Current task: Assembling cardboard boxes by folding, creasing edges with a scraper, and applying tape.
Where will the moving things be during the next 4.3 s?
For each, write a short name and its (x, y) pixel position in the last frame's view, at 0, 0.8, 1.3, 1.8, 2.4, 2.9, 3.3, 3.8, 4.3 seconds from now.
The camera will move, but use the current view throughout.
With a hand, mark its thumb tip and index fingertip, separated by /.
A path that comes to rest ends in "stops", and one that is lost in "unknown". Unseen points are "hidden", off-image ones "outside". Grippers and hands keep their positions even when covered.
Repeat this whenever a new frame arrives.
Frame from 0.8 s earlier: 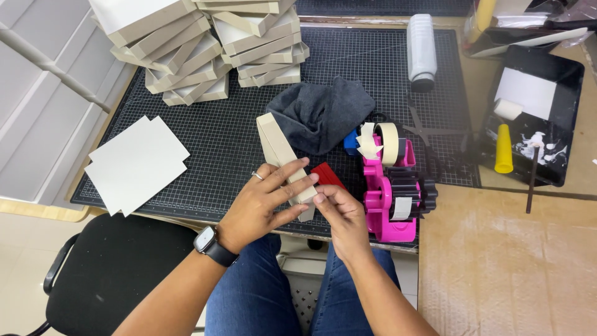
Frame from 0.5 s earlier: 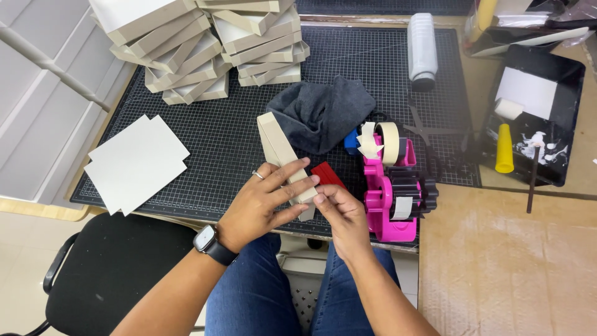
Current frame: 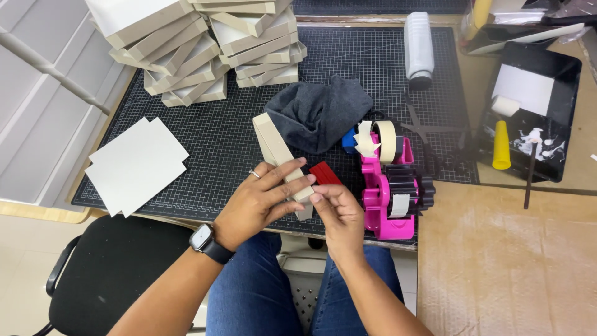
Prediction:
small piece of masking tape: (399, 205) (399, 205) (399, 205) (399, 205) (373, 207) (330, 180) (323, 170) stops
right hand: (316, 194)/(314, 188) (313, 200)/(312, 190) (312, 203)/(312, 192) (391, 215)/(392, 214) (378, 213)/(380, 210) (330, 197)/(343, 170) (314, 199)/(340, 162) (313, 196)/(339, 157) (314, 194)/(340, 155)

